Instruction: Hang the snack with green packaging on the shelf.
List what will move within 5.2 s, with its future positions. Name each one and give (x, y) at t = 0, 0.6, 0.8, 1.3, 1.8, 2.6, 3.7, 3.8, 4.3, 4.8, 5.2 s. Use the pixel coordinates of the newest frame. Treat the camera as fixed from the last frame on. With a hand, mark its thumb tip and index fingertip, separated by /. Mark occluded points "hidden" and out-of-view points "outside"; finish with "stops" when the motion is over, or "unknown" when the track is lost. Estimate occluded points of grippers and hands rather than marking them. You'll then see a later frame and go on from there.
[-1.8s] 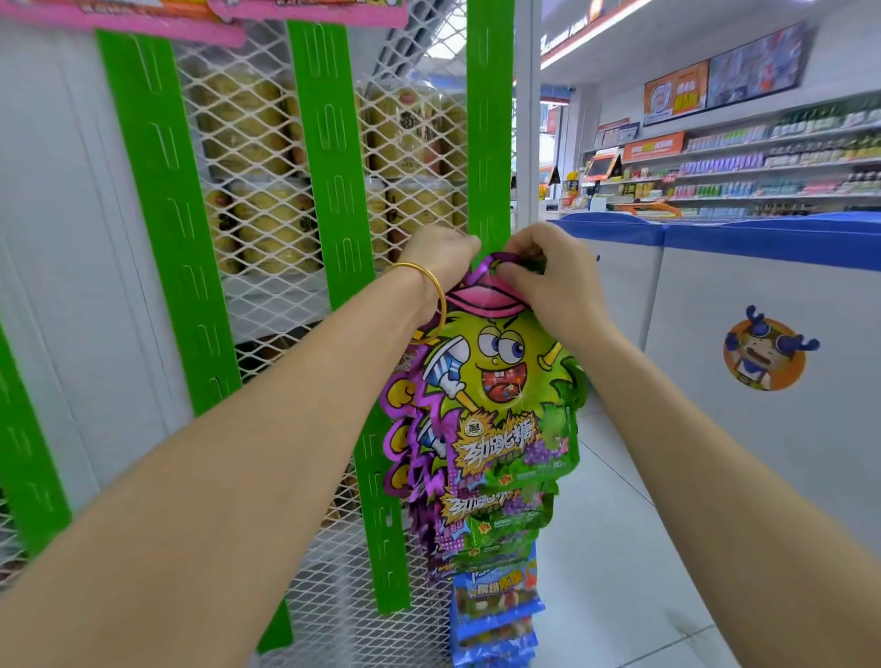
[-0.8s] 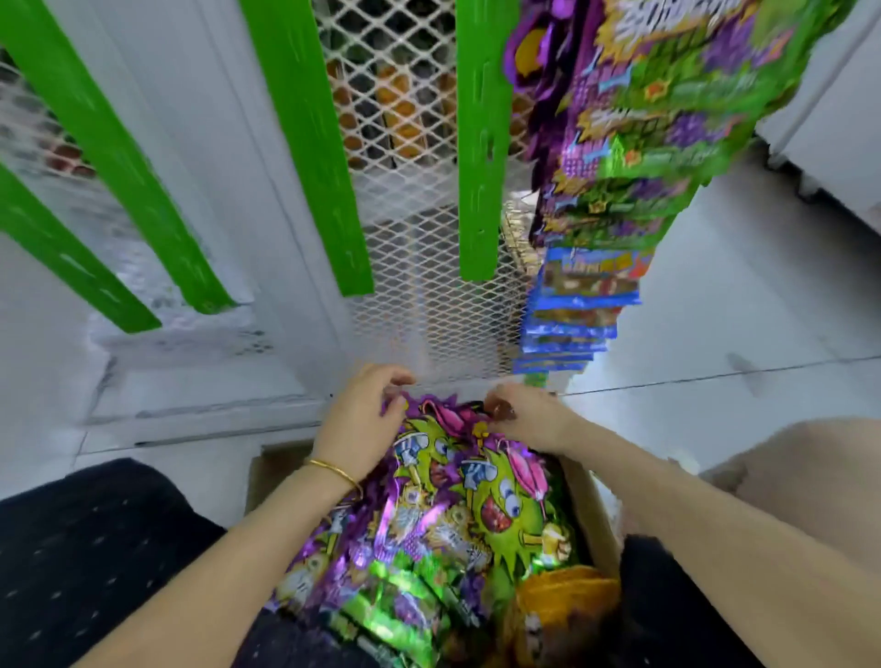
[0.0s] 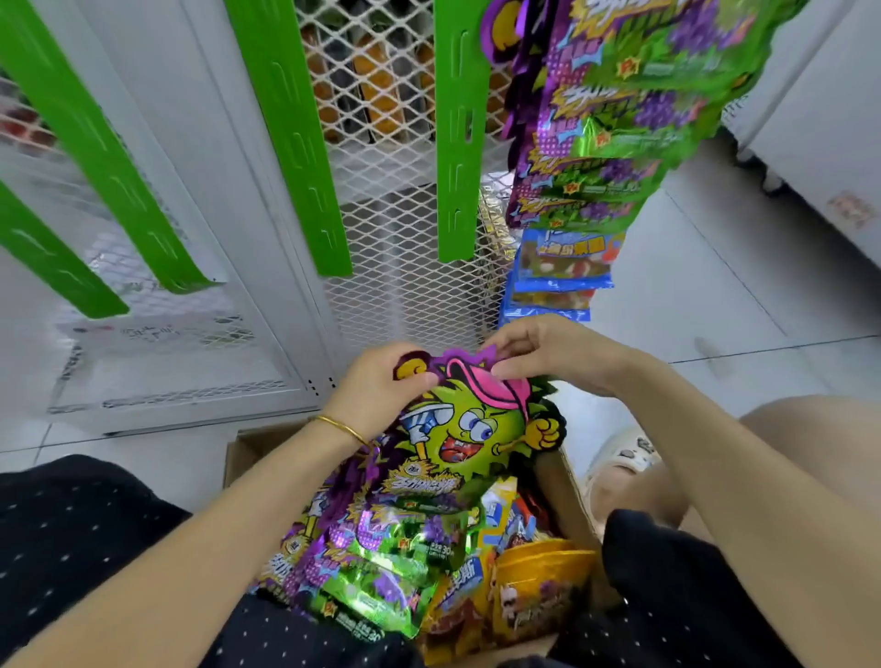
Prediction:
green and purple candy packet: (457, 448) outside outside outside outside outside stops
green and purple candy packet: hidden hidden hidden hidden hidden (428, 458) (442, 383) (487, 324) hidden hidden hidden
left hand: (438, 371)/(437, 369) outside unknown
right hand: (488, 374)/(479, 362) outside outside unknown

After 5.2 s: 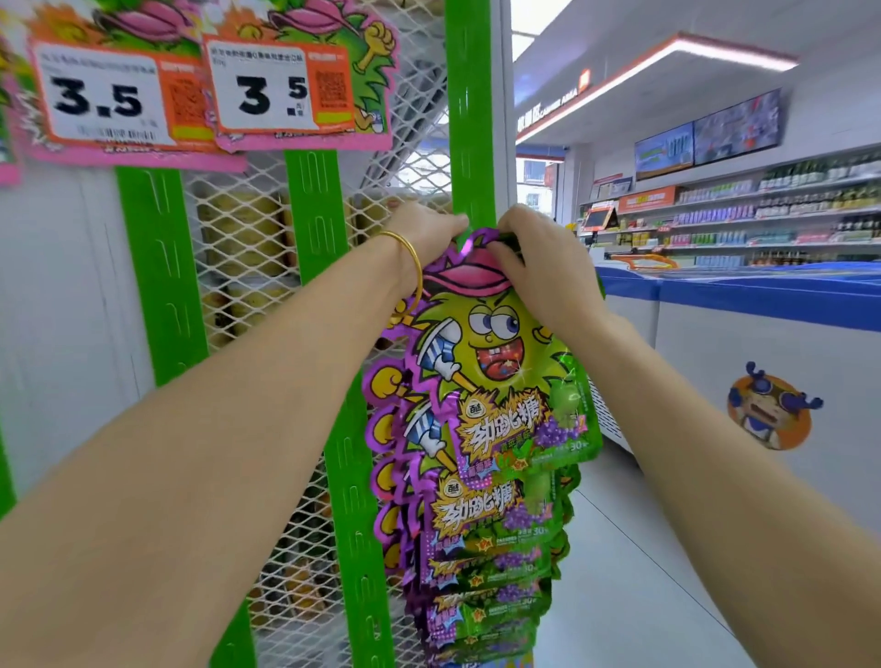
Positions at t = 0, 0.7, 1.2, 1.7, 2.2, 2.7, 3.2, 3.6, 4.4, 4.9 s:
green and purple candy packet: (498, 358) (466, 461) stops
green and purple candy packet: hidden hidden outside outside outside outside (480, 333) (476, 297) (474, 330) (477, 387)
left hand: (468, 217)/(458, 238) (394, 519)/(400, 471) outside outside outside (378, 440)/(387, 427) (446, 174)/(445, 180) (458, 168)/(447, 179) (438, 222)/(436, 194) (415, 389)/(379, 346)
right hand: (489, 234)/(499, 230) (439, 518)/(441, 508) outside outside outside (458, 530)/(459, 513) (499, 223)/(511, 213) (483, 178)/(495, 175) (486, 230)/(527, 205) (572, 399)/(590, 371)

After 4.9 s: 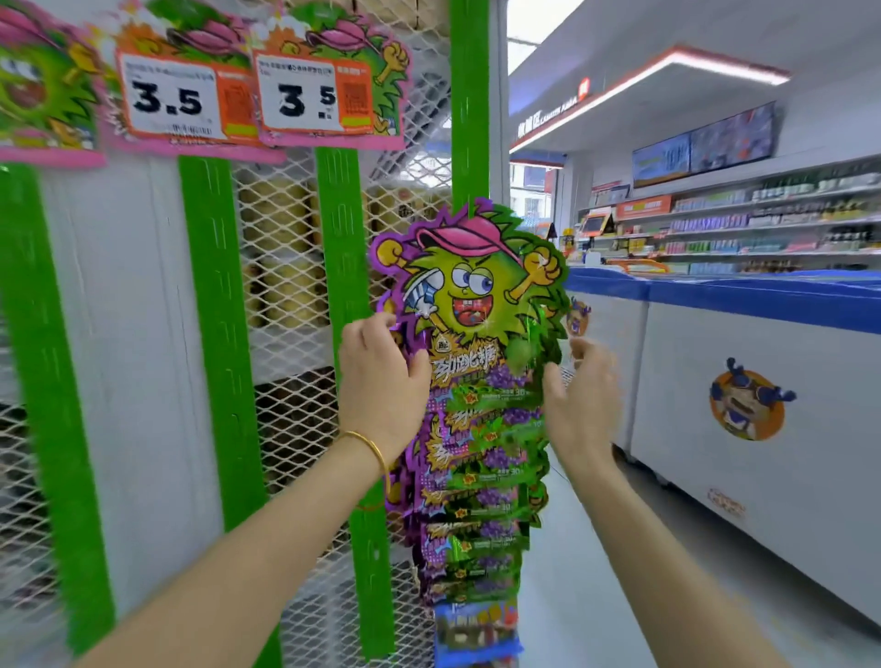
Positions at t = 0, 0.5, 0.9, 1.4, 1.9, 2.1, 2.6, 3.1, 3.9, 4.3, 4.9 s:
green and purple candy packet: hidden hidden hidden outside outside outside (452, 500) (489, 253) (474, 253) (465, 272) hidden
left hand: (419, 347)/(389, 311) (430, 453)/(411, 383) (412, 506)/(403, 441) outside outside outside (429, 351)/(427, 360) (445, 117)/(451, 124) (455, 109)/(450, 120) (449, 158)/(447, 138) outside/(362, 640)
right hand: (553, 363)/(569, 340) (529, 444)/(520, 409) (516, 504)/(509, 453) outside outside outside (473, 391)/(479, 393) (508, 143)/(505, 133) (477, 136)/(484, 129) (475, 165)/(497, 154) (393, 641)/(393, 631)

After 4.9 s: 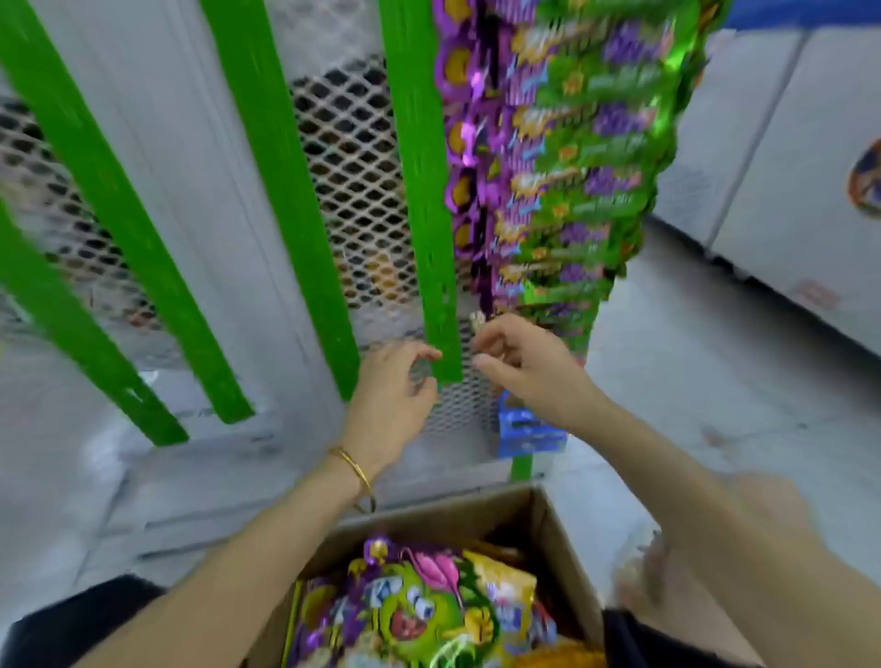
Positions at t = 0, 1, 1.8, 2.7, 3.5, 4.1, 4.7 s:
green and purple candy packet: (410, 617) (427, 549) outside outside outside stops
left hand: (435, 380)/(442, 357) (412, 490)/(405, 483) outside outside outside (298, 523)/(315, 504) (318, 510)/(326, 493)
right hand: (474, 356)/(474, 346) (450, 478)/(449, 476) outside outside outside (401, 586)/(418, 567) (392, 549)/(398, 539)

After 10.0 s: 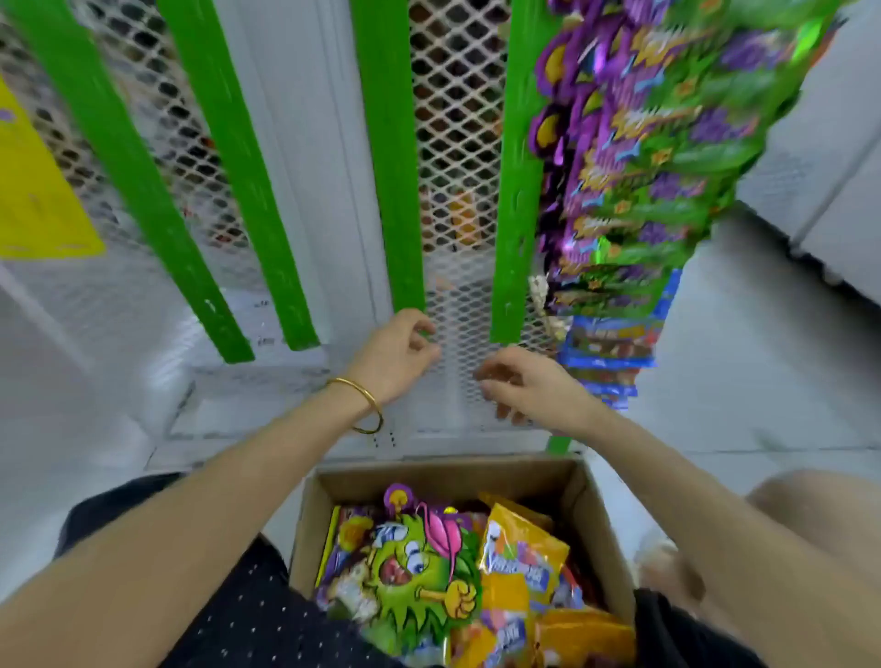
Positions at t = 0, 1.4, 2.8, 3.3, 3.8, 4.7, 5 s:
green and purple candy packet: (399, 576) (516, 338) hidden hidden hidden hidden hidden
left hand: (436, 342)/(437, 330) (470, 269)/(461, 272) unknown
right hand: (481, 382)/(477, 377) (560, 274)/(556, 279) unknown

